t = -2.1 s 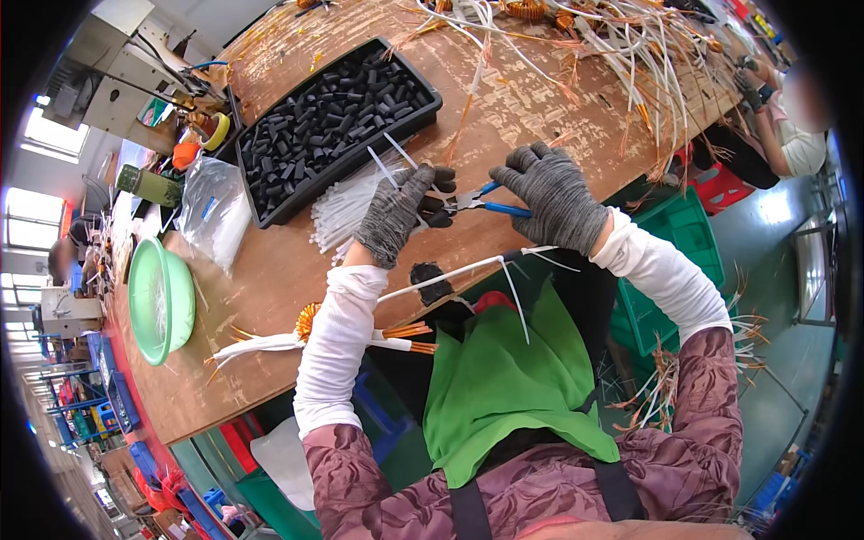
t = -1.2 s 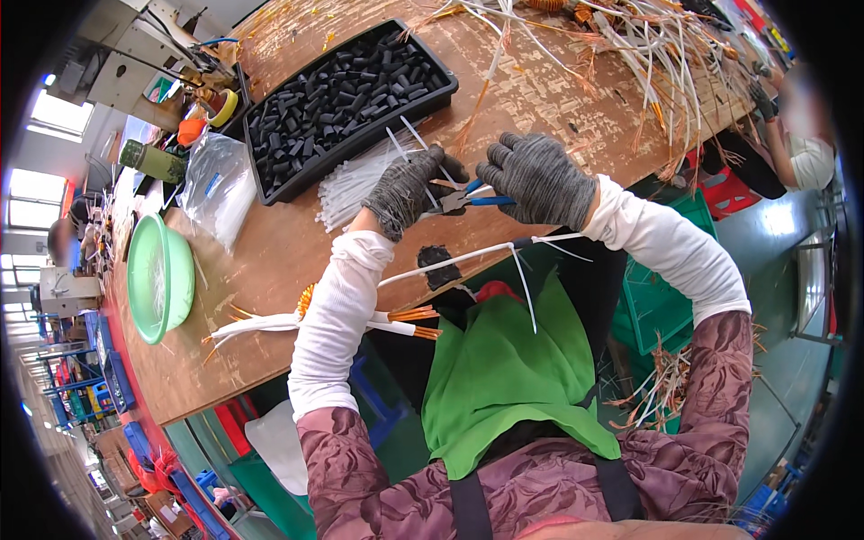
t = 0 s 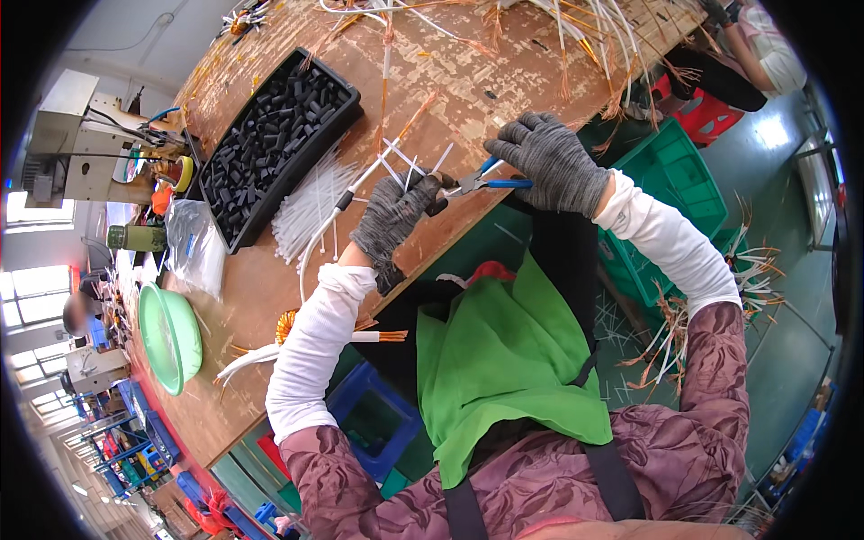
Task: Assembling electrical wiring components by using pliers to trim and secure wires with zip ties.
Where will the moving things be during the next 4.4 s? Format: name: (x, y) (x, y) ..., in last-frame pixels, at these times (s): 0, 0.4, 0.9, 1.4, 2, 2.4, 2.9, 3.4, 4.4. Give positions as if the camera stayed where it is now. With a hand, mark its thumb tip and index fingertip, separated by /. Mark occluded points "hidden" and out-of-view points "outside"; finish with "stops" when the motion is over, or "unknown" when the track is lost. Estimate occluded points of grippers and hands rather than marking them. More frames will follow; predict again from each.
blue-handled cutting pliers: (482, 181) (483, 187) (456, 187) (478, 181) (528, 105) (514, 95) stops
copper coil with white-sleeved wire leads: (290, 328) (288, 327) (290, 325) (302, 329) (302, 329) (302, 329) (308, 332) (280, 381) (353, 265)
clipped white zip tie tails: (412, 165) (403, 157) (396, 140) (397, 127) hidden hidden hidden hidden hidden
left hand: (440, 181)/(450, 187) (432, 167)/(445, 179) (425, 152)/(437, 165) (402, 171)/(404, 163) (212, 370)/(208, 368) (377, 364)/(392, 348) (357, 336)/(379, 301) (286, 405)/(292, 340) (320, 276)/(304, 252)
right hand: (518, 180)/(501, 146) (522, 193)/(510, 170) (489, 189)/(465, 153) (504, 174)/(492, 159) (501, 89)/(496, 60) (321, 288)/(310, 246) (386, 336)/(365, 306) (363, 396)/(330, 371) (468, 257)/(453, 238)

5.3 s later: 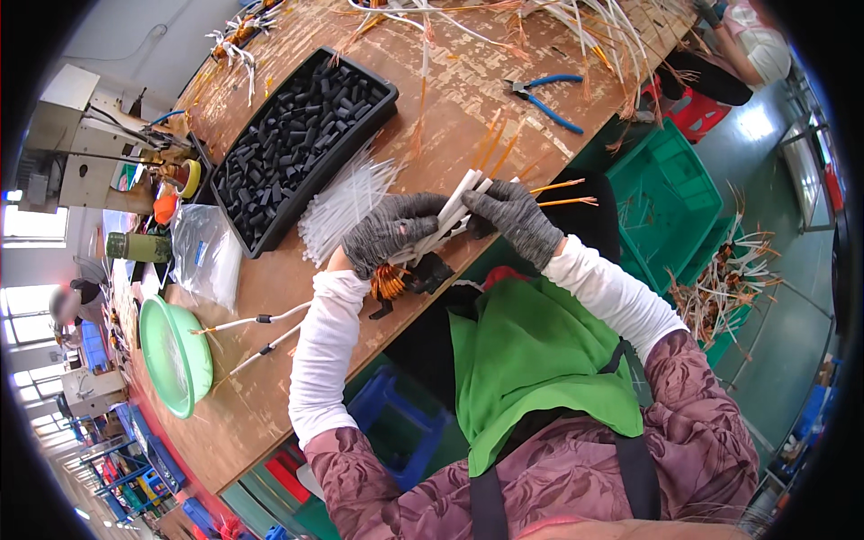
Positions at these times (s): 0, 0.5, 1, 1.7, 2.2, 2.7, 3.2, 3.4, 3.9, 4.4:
copper coil with white-sleeved wire leads: (389, 275) (390, 279) (394, 279) (373, 257) (376, 265) (388, 266) (390, 267) (394, 266) (372, 260) (386, 266)
left hand: (443, 221)/(454, 207) (452, 226)/(457, 213) (454, 221)/(452, 219) (450, 218)/(448, 219) (472, 225)/(464, 218) (489, 229)/(478, 225) (492, 233)/(486, 226) (495, 232)/(486, 227) (457, 224)/(454, 220) (450, 225)/(450, 229)
right hand: (471, 199)/(463, 201) (480, 207)/(471, 203) (485, 181)/(467, 182) (582, 94)/(572, 88) (540, 109)/(548, 93) (304, 139)/(279, 128) (281, 150)/(282, 137) (260, 82)/(267, 105) (568, 70)/(545, 71) (588, 120)/(576, 140)

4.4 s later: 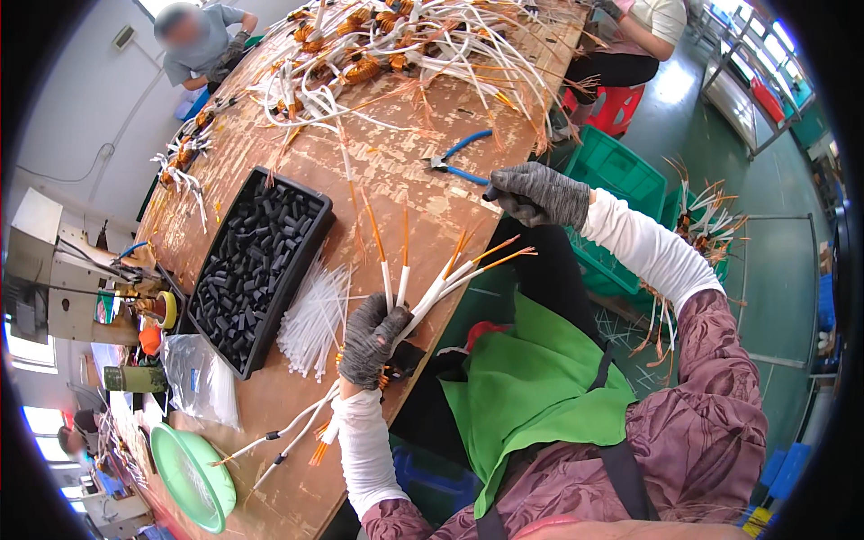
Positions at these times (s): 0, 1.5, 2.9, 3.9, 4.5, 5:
short black sleeve: (490, 194) (466, 258) (425, 328) stops
short black sleeve: hidden hidden hidden (435, 181) (425, 238) (434, 276)
right hand: (499, 175)/(495, 197) (476, 249)/(468, 250) (480, 271)/(448, 257) (425, 154)/(439, 185) (421, 223)/(431, 237) (429, 270)/(436, 275)

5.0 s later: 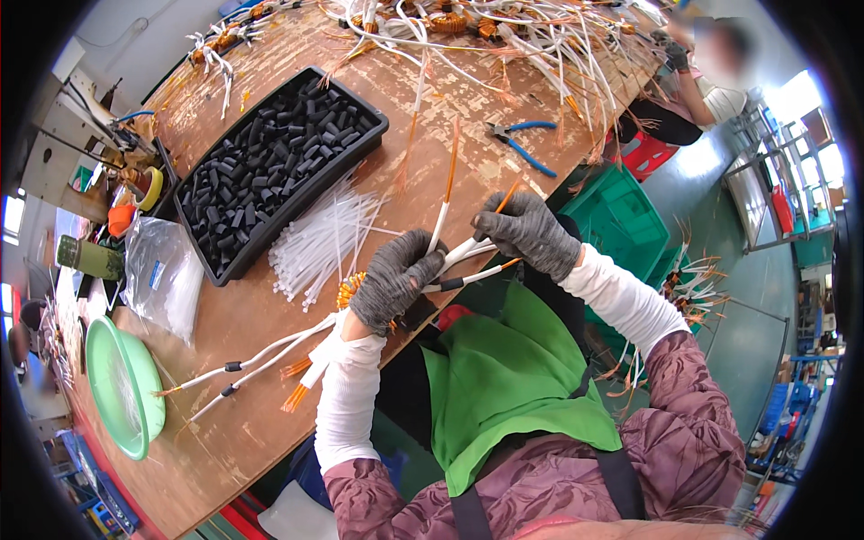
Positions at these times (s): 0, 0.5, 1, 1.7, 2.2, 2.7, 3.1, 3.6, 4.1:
short black sleeve: (482, 232) (448, 261) (434, 270) (440, 270) stops
short black sleeve: hidden hidden hidden (452, 89) (442, 100) (444, 111) (445, 111) (448, 111) (453, 129)
left hand: (444, 257)/(447, 255) (433, 245)/(436, 244) (431, 243)/(430, 239) (440, 250)/(446, 244) stops
right hand: (482, 224)/(482, 233) (454, 268)/(446, 261) (456, 265)/(462, 283) (474, 23)/(414, 58) (451, 47)/(402, 73) (462, 98)/(434, 74) (455, 92)/(441, 80) (450, 92)/(442, 79) (448, 114)/(433, 87)

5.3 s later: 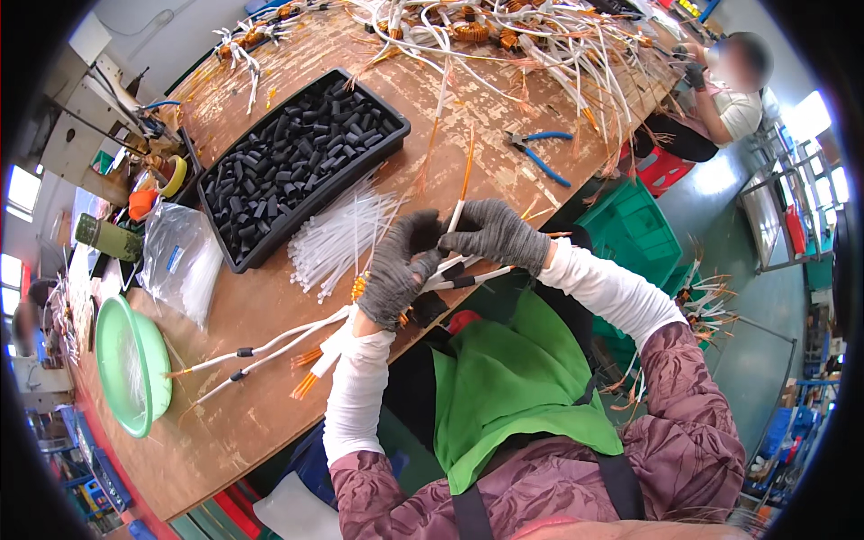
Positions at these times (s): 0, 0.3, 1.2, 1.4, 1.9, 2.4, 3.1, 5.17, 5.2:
copper coil with white-sleeved wire leads: (371, 290) (378, 294) (368, 303) (372, 302) (367, 305) (380, 302) (384, 302) stops
short black sleeve: (463, 282) (465, 277) (463, 283) (462, 282) (461, 280) (482, 278) hidden hidden hidden
short black sleeve: (452, 271) (454, 268) hidden hidden hidden (471, 269) hidden (455, 269) (454, 269)
short black sleeve: (444, 244) (438, 249) (430, 264) (428, 263) (427, 268) (447, 262) (449, 255) stops
small bunch of white zip ties: hidden hidden hidden (346, 222) (336, 214) (322, 194) (362, 155) (483, 237) (480, 236)
single white zip tie: hidden hidden hidden hidden hidden hidden (280, 213) (372, 294) (373, 294)
left hand: (443, 258)/(442, 229) (360, 321)/(333, 280) (364, 261)/(329, 260) (366, 255)/(348, 231) (331, 236)/(325, 211) (308, 235)/(299, 232) (315, 254)/(318, 244) (376, 299)/(374, 284) (376, 298)/(374, 284)
right hand: (452, 243)/(453, 234) (443, 246)/(441, 247) (457, 272)/(464, 250) (465, 275)/(471, 257) (469, 273)/(473, 260) (497, 256)/(503, 234) (346, 203)/(334, 213) (465, 271)/(452, 264) (462, 270)/(451, 264)

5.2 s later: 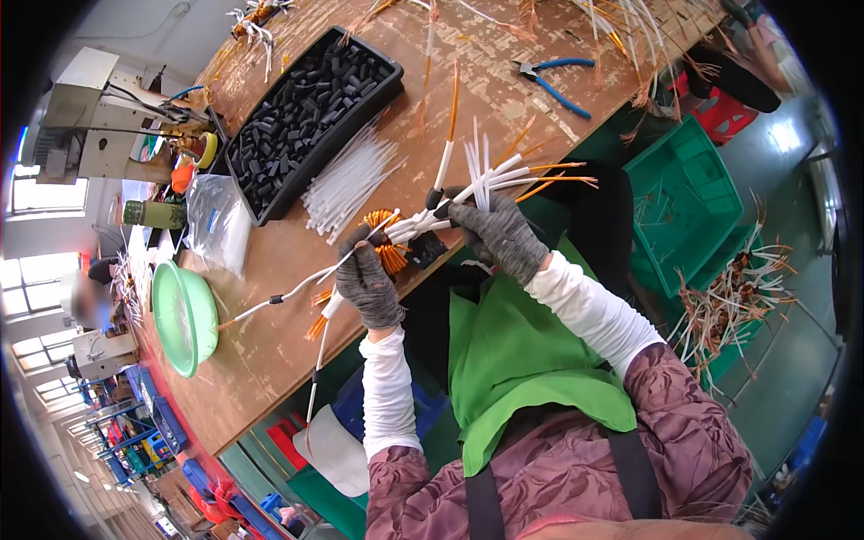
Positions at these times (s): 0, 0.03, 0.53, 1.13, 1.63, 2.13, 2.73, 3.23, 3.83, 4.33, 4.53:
short black sleeve: (444, 211) (443, 211) (446, 204) (446, 204) (446, 204) (442, 196) (439, 191) stops
short black sleeve: (433, 198) (433, 198) (430, 198) (430, 198) (430, 198) (427, 188) stops
small bunch of white zip ties: (479, 175) (475, 175) (508, 182) (500, 192) (502, 195) (478, 206) (479, 201) (479, 200) (480, 202) (483, 201) (479, 218)
single white zip tie: (365, 239) (365, 239) (362, 244) (351, 239) (394, 261) (413, 217) (440, 239) (443, 235) (444, 235) hidden hidden
left hand: (365, 244)/(368, 229) (366, 243)/(369, 229) (369, 241)/(371, 227) (358, 235)/(365, 223) (423, 242)/(422, 234) (430, 219)/(434, 210) (432, 253)/(440, 234) (434, 222)/(433, 209) (436, 229)/(436, 219) (447, 238)/(448, 226) (445, 242)/(447, 229)
right hand: (457, 212)/(450, 205) (454, 211)/(448, 206) (478, 206)/(473, 211) (469, 222)/(465, 225) (471, 224)/(463, 226) (458, 234)/(450, 228) (457, 232)/(454, 238) (459, 231)/(457, 239) (461, 233)/(457, 239) (460, 235)/(454, 242) (453, 250)/(449, 250)

